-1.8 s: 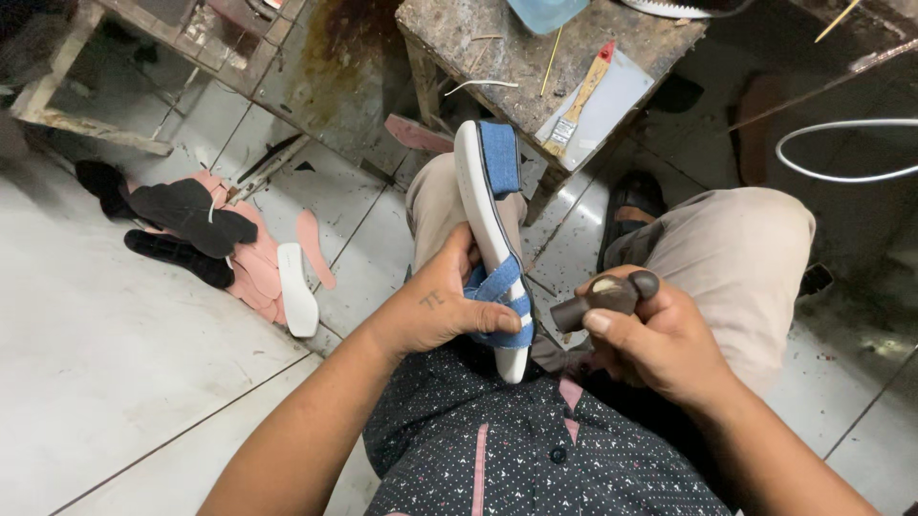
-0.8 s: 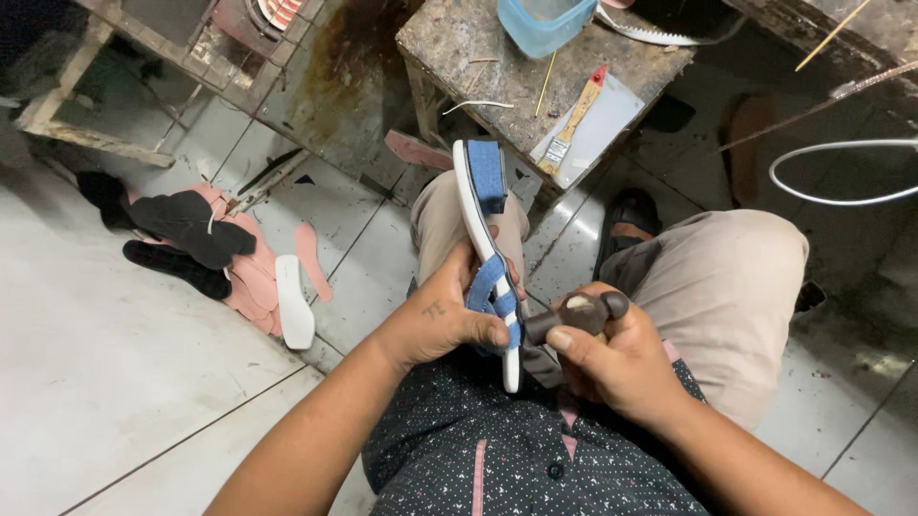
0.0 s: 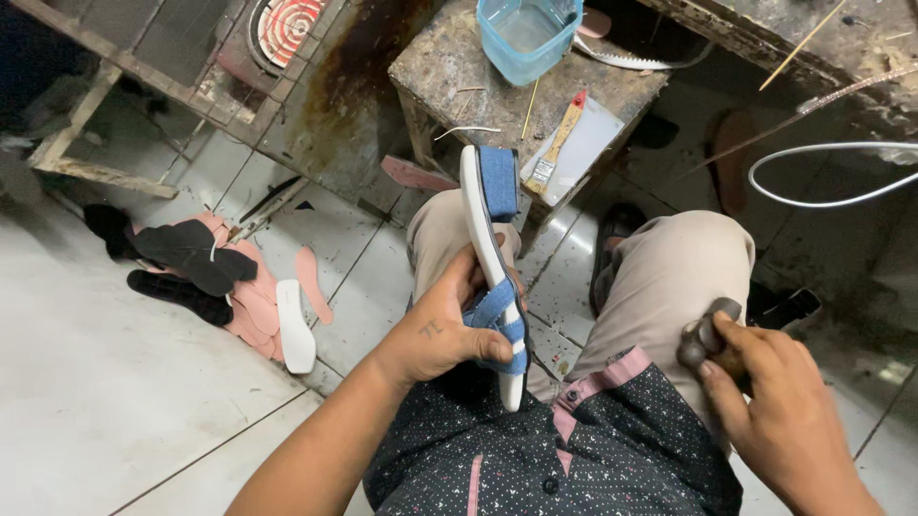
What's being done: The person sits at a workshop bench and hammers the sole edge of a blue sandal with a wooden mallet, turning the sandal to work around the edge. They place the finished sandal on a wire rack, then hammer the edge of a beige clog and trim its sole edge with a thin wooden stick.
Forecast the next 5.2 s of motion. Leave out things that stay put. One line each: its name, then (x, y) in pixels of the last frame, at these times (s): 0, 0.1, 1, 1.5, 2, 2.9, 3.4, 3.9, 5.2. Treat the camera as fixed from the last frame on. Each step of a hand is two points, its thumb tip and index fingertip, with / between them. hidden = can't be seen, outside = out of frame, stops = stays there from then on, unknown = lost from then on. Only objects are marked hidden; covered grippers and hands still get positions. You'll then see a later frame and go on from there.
blue-strapped sandal with block heel and black outsole: (492, 269) (499, 270) (532, 315) (524, 314) (530, 323) (579, 381) (567, 387) (594, 392) (552, 323)
ball-peen hammer with wooden handle: (714, 341) (711, 339) (747, 366) (747, 366) (747, 366) (747, 366) (747, 366) (747, 366) (710, 407)
left hand: (505, 357)/(508, 245) (518, 369)/(513, 242) (474, 276)/(425, 202) (492, 292)/(431, 200) (478, 295)/(468, 228) (589, 378)/(577, 342) (592, 388)/(574, 344) (598, 463)/(609, 341) (560, 345)/(580, 259)
right hand: (703, 370)/(723, 315) (705, 381)/(720, 322) (584, 421)/(606, 328) (566, 419)/(575, 326) (558, 409)/(560, 322) (598, 378)/(621, 339) (600, 388)/(611, 348) (641, 438)/(631, 387) (648, 421)/(694, 345)

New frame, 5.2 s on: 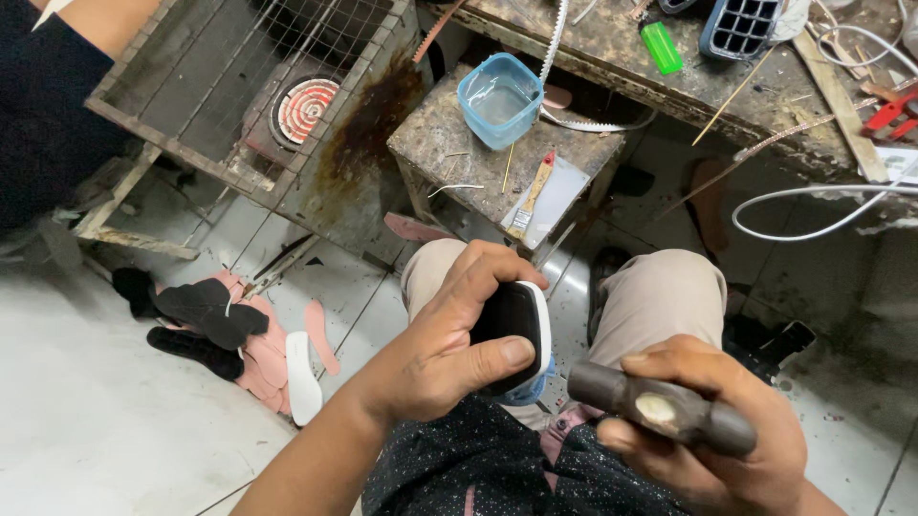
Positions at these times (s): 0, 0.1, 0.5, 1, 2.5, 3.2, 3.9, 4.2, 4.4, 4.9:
blue-strapped sandal with block heel and black outsole: (516, 338) (519, 345) (507, 355) (506, 355) (515, 350) (530, 328) (539, 348) (508, 360) (501, 376) (510, 381)
ball-peen hammer with wooden handle: (660, 409) (653, 398) (616, 418) (611, 428) (626, 392) (633, 387) (669, 342) (667, 332) (663, 342) (619, 343)
left hand: (523, 356)/(538, 284) (526, 368)/(540, 296) (521, 392)/(534, 325) (526, 391)/(525, 327) (527, 366)/(527, 320) (540, 370)/(546, 328) (533, 369)/(540, 327) (520, 382)/(514, 343) (513, 360)/(519, 333) (531, 364)/(538, 342)
right hand: (612, 428)/(642, 355) (598, 422)/(629, 355) (567, 430)/(583, 380) (559, 446)/(565, 403) (581, 412)/(612, 346) (593, 418)/(617, 347) (625, 387)/(636, 341) (640, 364)/(634, 327) (632, 376)/(636, 337) (597, 371)/(589, 349)

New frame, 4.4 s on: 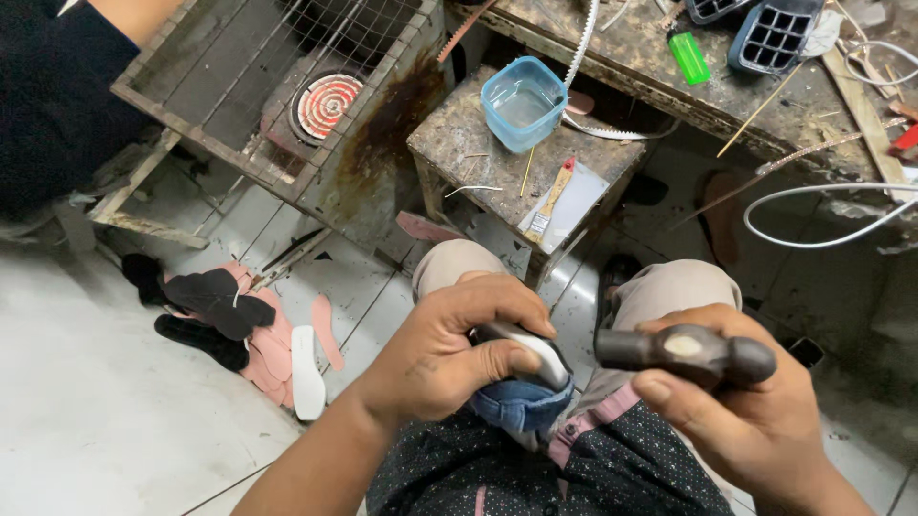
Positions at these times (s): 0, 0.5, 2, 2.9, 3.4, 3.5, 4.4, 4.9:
blue-strapped sandal with block heel and black outsole: (524, 380) (528, 384) (526, 323) (588, 332) (572, 247) (572, 253) (614, 322) (600, 295)
ball-peen hammer with wooden handle: (684, 353) (638, 352) (578, 180) stops
left hand: (536, 364)/(543, 337) (550, 369)/(557, 347) (482, 307)/(504, 273) (540, 325)/(608, 316) (462, 211)/(495, 206) (464, 215)/(494, 215) (584, 332)/(600, 315) (637, 471)/(619, 447)
right hand: (651, 385)/(655, 346) (614, 379)/(606, 357) (554, 336)/(555, 265) (676, 291)/(674, 210) (709, 260)/(660, 234) (688, 263)/(652, 240) (697, 293)/(647, 262) (793, 448)/(699, 478)

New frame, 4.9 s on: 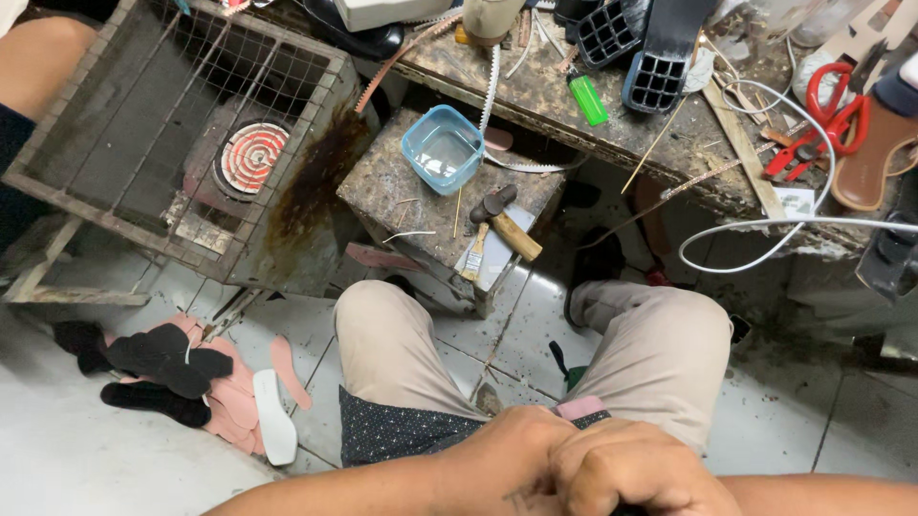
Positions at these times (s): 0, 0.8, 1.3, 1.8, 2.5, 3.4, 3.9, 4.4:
blue-strapped sandal with block heel and black outsole: (532, 341) (511, 303) (533, 299) (554, 328) (507, 347) (568, 339) (556, 341) (541, 426)
left hand: (576, 511)/(561, 487) (399, 271)/(432, 233) (411, 292)/(414, 269) (460, 352)/(473, 313) (514, 383)/(519, 310) (479, 416)/(501, 355) (452, 394)/(473, 333) (456, 357)/(474, 343)
right hand: (678, 505)/outside (591, 351)/(569, 305) (637, 316)/(605, 278) (656, 272)/(623, 250) (540, 244)/(519, 241) (709, 296)/(662, 256) (688, 306)/(642, 256) (551, 511)/(518, 357)

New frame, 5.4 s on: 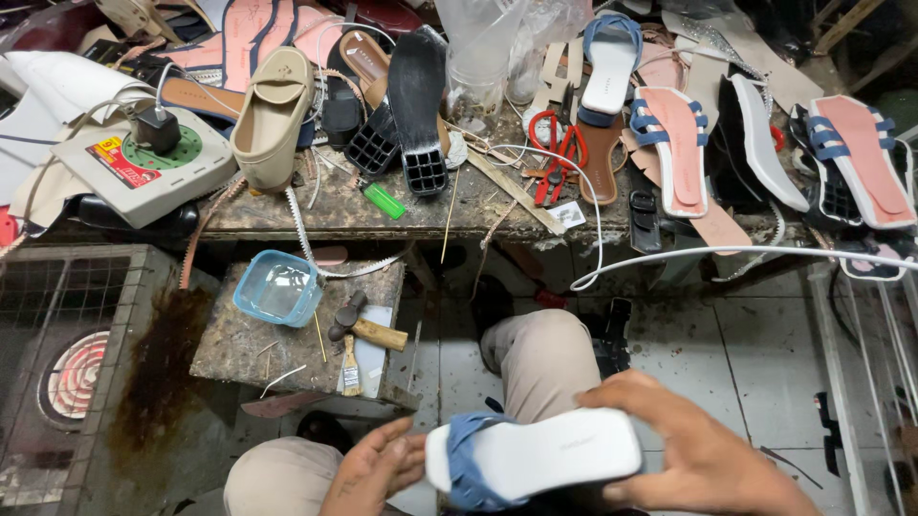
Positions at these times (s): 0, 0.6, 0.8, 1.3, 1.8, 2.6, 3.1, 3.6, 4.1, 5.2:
blue-strapped sandal with block heel and black outsole: (534, 456) (744, 136) (685, 94) (641, 77) (654, 373) (515, 417) (765, 288) (634, 103) (610, 83) (604, 107)
left hand: (399, 435)/(411, 422) (315, 435)/(296, 420) (313, 431)/(297, 420) (315, 436)/(301, 425) (322, 435)/(308, 424) (425, 449)/(435, 407) (342, 436)/(314, 400) (316, 438)/(305, 427) (315, 434)/(306, 423) (336, 411)/(301, 414)
right hand: (615, 495)/(585, 404) (819, 177)/(805, 161) (715, 121)/(721, 111) (647, 97)/(705, 70) (654, 276)/(633, 268) (570, 392)/(582, 356) (810, 290)/(801, 282) (657, 146)/(678, 143) (610, 126)/(629, 120) (555, 353)/(576, 328)

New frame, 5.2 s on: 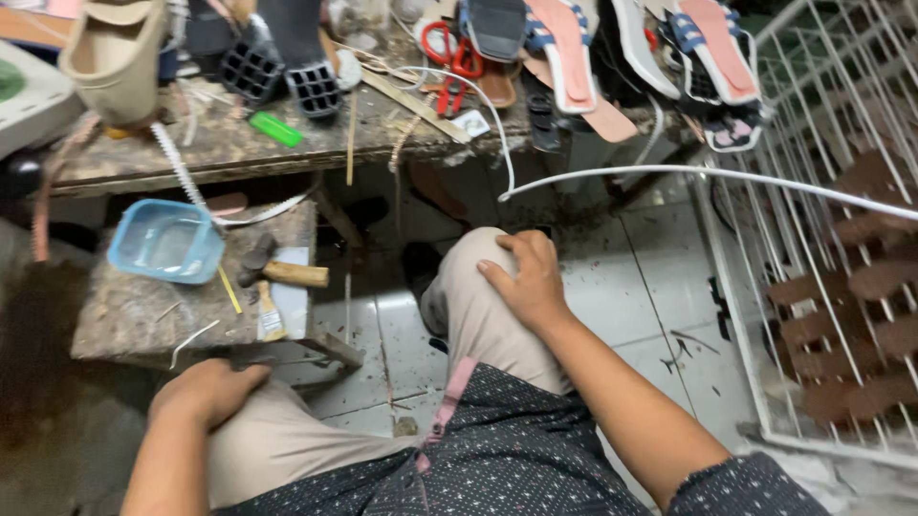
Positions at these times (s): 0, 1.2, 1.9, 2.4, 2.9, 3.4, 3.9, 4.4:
heelless blue-strapped white sandal with pink underside: (716, 49) (716, 49) (711, 48) (718, 14) (628, 335) (342, 384) (6, 399) outside
left hand: (270, 368)/(233, 382) (264, 397)/(282, 381) (273, 373)/(244, 385) (270, 371)/(255, 366) (234, 355)/(222, 354) (237, 422)/(240, 374) (27, 509)/(25, 488) outside
right hand: (482, 263)/(498, 237) (607, 172)/(606, 174) (755, 37)/(742, 57) (720, 24)/(725, 29) (523, 354)/(512, 330) (413, 354)/(360, 309) (435, 282)/(421, 246) (450, 268)/(446, 250)

